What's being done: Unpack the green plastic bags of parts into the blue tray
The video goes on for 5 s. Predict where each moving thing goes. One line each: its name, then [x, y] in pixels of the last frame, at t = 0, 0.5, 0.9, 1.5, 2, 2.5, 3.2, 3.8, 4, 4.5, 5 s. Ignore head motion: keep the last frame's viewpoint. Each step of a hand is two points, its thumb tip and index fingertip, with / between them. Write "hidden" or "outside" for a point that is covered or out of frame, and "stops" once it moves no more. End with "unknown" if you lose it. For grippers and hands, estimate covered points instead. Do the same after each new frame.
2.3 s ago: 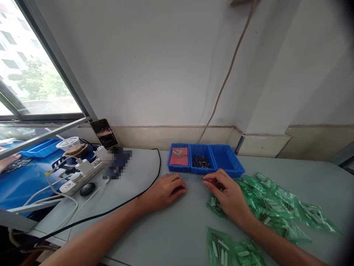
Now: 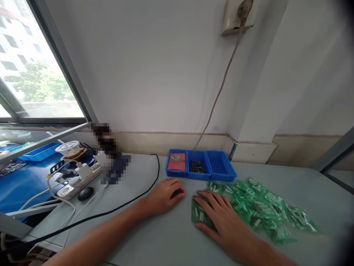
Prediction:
green plastic bag of parts: [203, 199] [196, 191] [193, 188] [198, 195] [199, 192] [194, 185] [199, 188] [194, 186] [194, 188] [200, 185] [193, 187]
green plastic bag of parts: [201, 211] [204, 202] stops
left hand: [185, 195]/[183, 195] [192, 188]/[191, 191] [191, 190]/[193, 189] [192, 188]/[188, 198] [193, 195]/[199, 187] [190, 183]/[185, 194] [192, 195]/[202, 190] [188, 181]/[182, 195] [191, 184]/[184, 197] [191, 194]/[200, 189] [190, 186]/[184, 198]
right hand: [199, 223]/[193, 199] [197, 192]/[195, 191] [201, 190]/[197, 191] [206, 193]/[197, 190] [205, 193]/[207, 205] [206, 195]/[197, 189] [206, 189]/[203, 187] [205, 193]/[200, 185] [202, 198]/[195, 192] [205, 190]/[202, 186] [204, 197]/[199, 186]

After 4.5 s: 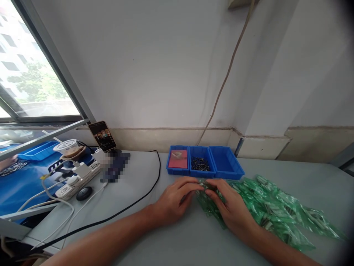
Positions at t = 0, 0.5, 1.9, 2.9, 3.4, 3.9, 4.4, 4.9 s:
green plastic bag of parts: [202, 185] [195, 187] [201, 190] [196, 187] [198, 191] [197, 191] [222, 162] [224, 169]
left hand: [193, 195]/[203, 190] [192, 186]/[185, 198] [194, 192]/[198, 190] [192, 194]/[198, 192] [193, 195]/[198, 189] [193, 190]/[187, 199] [194, 193]/[197, 193] [205, 222]/[203, 204]
right hand: [209, 190]/[204, 185] [207, 197]/[201, 186] [210, 194]/[205, 186] [209, 195]/[199, 188] [211, 193]/[205, 187] [209, 197]/[202, 197] [221, 178]/[224, 163] [218, 181]/[217, 169]

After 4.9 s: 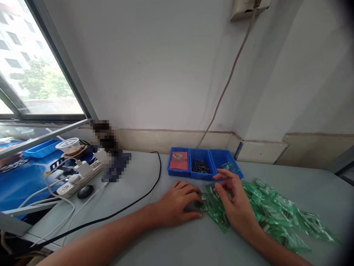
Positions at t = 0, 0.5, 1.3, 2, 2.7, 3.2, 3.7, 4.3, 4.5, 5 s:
green plastic bag of parts: [206, 202] [193, 192] [194, 197] [196, 190] [198, 194] [198, 193] stops
left hand: [204, 222]/[202, 205] [190, 186]/[190, 191] [188, 188]/[196, 189] [194, 193]/[193, 195] [194, 195]/[198, 187] [196, 195]/[194, 199] [195, 194]/[190, 200] [196, 195]/[190, 202] [195, 193]/[190, 202] [194, 195]/[195, 193]
right hand: [218, 183]/[217, 171] [206, 191]/[202, 188] [204, 201]/[200, 200] [207, 195]/[204, 195] [207, 196]/[202, 196] [205, 197]/[200, 192] [209, 195]/[206, 196] [209, 196]/[202, 200] [209, 200]/[201, 201] [206, 201]/[201, 200]

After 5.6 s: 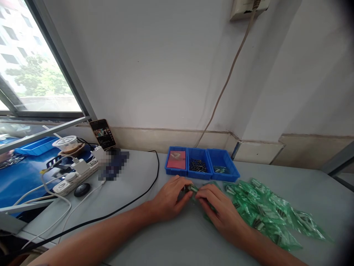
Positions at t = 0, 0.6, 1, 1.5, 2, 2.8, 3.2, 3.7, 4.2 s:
green plastic bag of parts: [192, 189] [194, 189] [196, 192] [193, 191] [193, 188] [197, 197] [193, 189] [195, 191] [194, 188]
left hand: [191, 194]/[193, 191] [188, 195]/[196, 182] [194, 200]/[197, 182] [189, 191]/[193, 184] [185, 192]/[196, 190] [192, 200]/[199, 189] [191, 190]/[184, 196] [192, 196]/[193, 191] [188, 195]/[195, 182]
right hand: [203, 199]/[196, 200] [205, 195]/[199, 194] [204, 196]/[198, 192] [204, 195]/[201, 197] [204, 196]/[198, 191] [205, 193]/[200, 186] [203, 197]/[200, 193] stops

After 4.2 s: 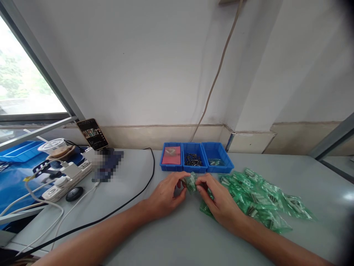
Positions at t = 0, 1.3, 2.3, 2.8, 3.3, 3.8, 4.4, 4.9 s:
green plastic bag of parts: [190, 183] [191, 189] [190, 191] [190, 184] [189, 185] [190, 187] [189, 185] [192, 182]
left hand: [184, 190]/[190, 177] [190, 194]/[190, 188] [186, 190]/[190, 186] [185, 187]/[188, 184] [185, 187]/[190, 184] [187, 189]/[188, 187] [185, 187]/[191, 183] [183, 188]/[191, 176]
right hand: [200, 186]/[197, 189] [198, 193]/[195, 191] [196, 193]/[191, 187] [199, 187]/[198, 185] [198, 190]/[193, 186] [200, 188]/[196, 184] [199, 189]/[193, 184] [202, 181]/[202, 182]

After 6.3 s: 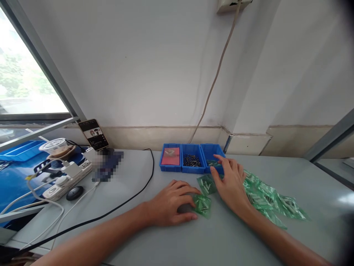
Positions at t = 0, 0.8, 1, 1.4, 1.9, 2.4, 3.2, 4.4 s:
green plastic bag of parts: [201, 205] [190, 194] [189, 190] [189, 187] [191, 188] [193, 188] [189, 191] [189, 191]
left hand: [198, 221]/[198, 211] [192, 203]/[191, 195] [188, 195]/[190, 191] [185, 186]/[189, 185] [186, 189]/[188, 186] [186, 189]/[188, 186] [186, 190]/[188, 188] [185, 187]/[190, 182]
right hand: [214, 166]/[214, 156] [199, 182]/[195, 184] [197, 186]/[192, 185] [194, 190]/[192, 187] [195, 190]/[192, 189] [195, 192]/[193, 187] [195, 186]/[196, 191] [198, 185]/[194, 186]

